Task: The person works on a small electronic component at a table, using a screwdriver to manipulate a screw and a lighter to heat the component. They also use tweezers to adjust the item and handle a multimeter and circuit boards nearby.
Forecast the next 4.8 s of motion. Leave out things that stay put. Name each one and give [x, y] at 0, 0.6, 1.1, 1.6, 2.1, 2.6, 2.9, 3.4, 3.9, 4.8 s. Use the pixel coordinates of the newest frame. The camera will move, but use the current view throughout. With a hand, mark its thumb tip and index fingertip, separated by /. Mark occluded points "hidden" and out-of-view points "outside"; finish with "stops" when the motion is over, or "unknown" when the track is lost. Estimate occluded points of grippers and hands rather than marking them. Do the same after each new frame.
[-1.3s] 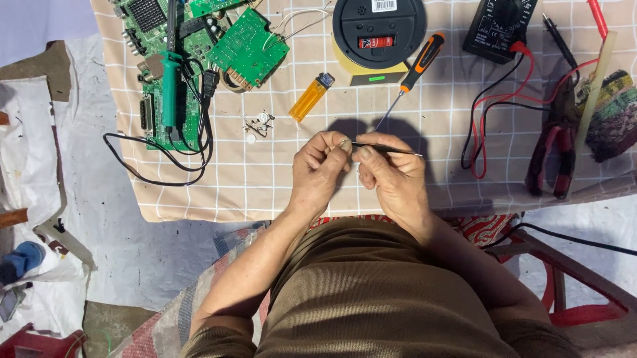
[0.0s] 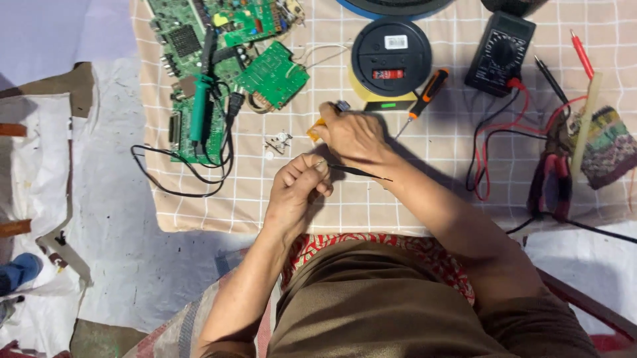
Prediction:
orange lighter: [326, 121] [372, 132] [459, 43] [421, 88] [413, 87] [412, 86] [414, 88] [403, 103] [439, 77] [433, 96]
black tweezers: [356, 172] [369, 113] [389, 119] [390, 110] [390, 111] [383, 95] [382, 95] [377, 117] [407, 89] [407, 113]
left hand: [325, 165]/[324, 167] [345, 93]/[344, 90] [362, 103]/[369, 98] [368, 96]/[368, 91] [367, 95]/[367, 90] [365, 89]/[368, 84] [364, 87]/[367, 84] [357, 81]/[360, 79] [356, 82]/[358, 81] [357, 67]/[349, 72]
right hand: [315, 128]/[321, 115] [364, 148]/[370, 105] [420, 50]/[436, 50] [394, 94]/[397, 82] [386, 103]/[386, 85] [388, 106]/[387, 90] [387, 108]/[387, 90] [383, 122]/[380, 112] [409, 102]/[410, 89] [410, 119]/[413, 117]

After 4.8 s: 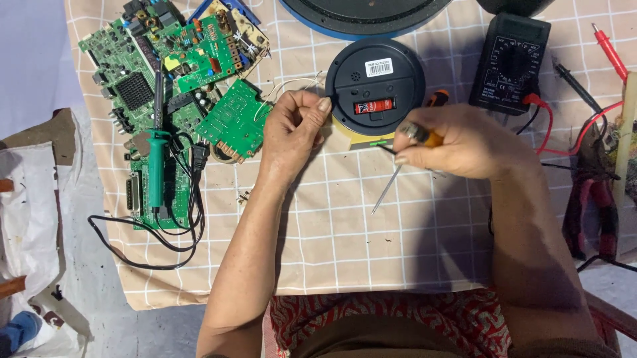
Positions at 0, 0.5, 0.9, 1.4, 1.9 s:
orange lighter: [424, 135] [464, 84] [434, 80] [447, 75] [460, 75]
black tweezers: [394, 153] [383, 177] stops
left hand: [327, 101]/[319, 108] [335, 105]/[323, 93] [334, 106]/[325, 88] [332, 109]/[319, 88] [334, 113]/[319, 85]
right hand: [399, 158]/[402, 156] [428, 89]/[438, 98] [405, 92]/[404, 79] [414, 100]/[431, 57] [419, 101]/[445, 49]

